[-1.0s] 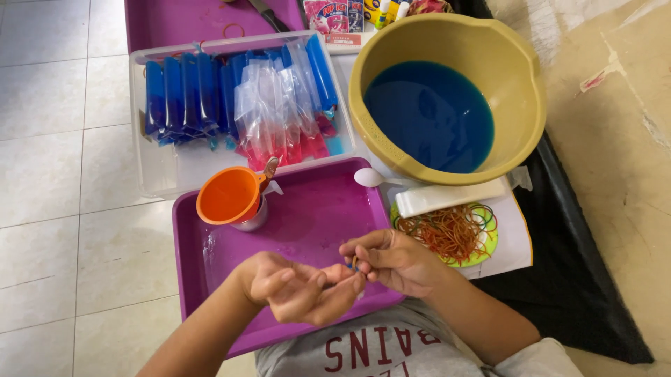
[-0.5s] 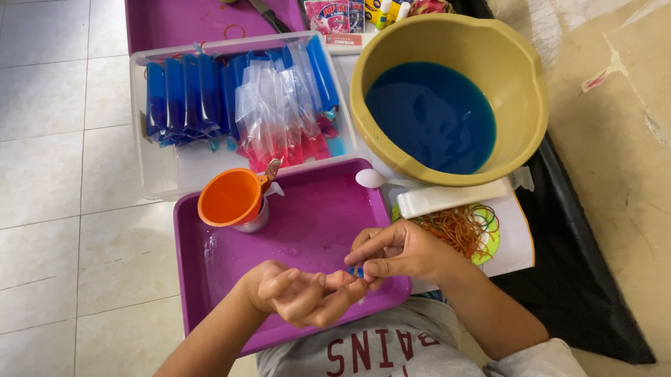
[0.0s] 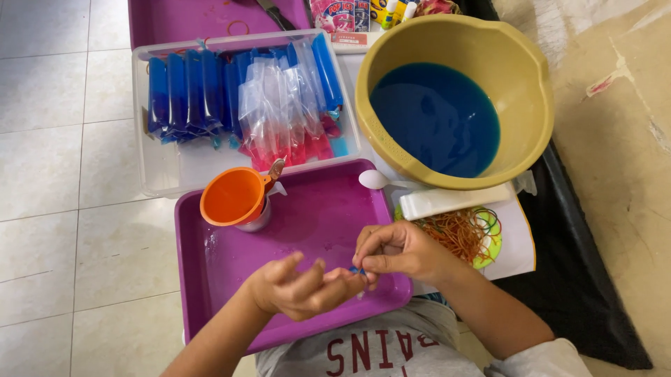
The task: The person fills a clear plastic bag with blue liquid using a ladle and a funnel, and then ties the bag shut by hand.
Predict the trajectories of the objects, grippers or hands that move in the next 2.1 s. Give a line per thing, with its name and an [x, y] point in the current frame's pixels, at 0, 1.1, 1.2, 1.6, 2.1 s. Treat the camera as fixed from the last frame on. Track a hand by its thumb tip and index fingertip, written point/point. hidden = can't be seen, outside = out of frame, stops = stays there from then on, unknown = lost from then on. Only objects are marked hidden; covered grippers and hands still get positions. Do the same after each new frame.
small plastic bag of blue liquid: [356, 273] [342, 263] [340, 261] [312, 223] [329, 242]
left hand: [367, 283]/[365, 279] [328, 238]/[334, 240] [326, 236]/[332, 238] [309, 224]/[317, 227] [322, 230]/[326, 234]
right hand: [365, 268]/[359, 266] [345, 249]/[341, 238] [347, 244]/[341, 231] [342, 231]/[338, 221] [327, 250]/[324, 251]

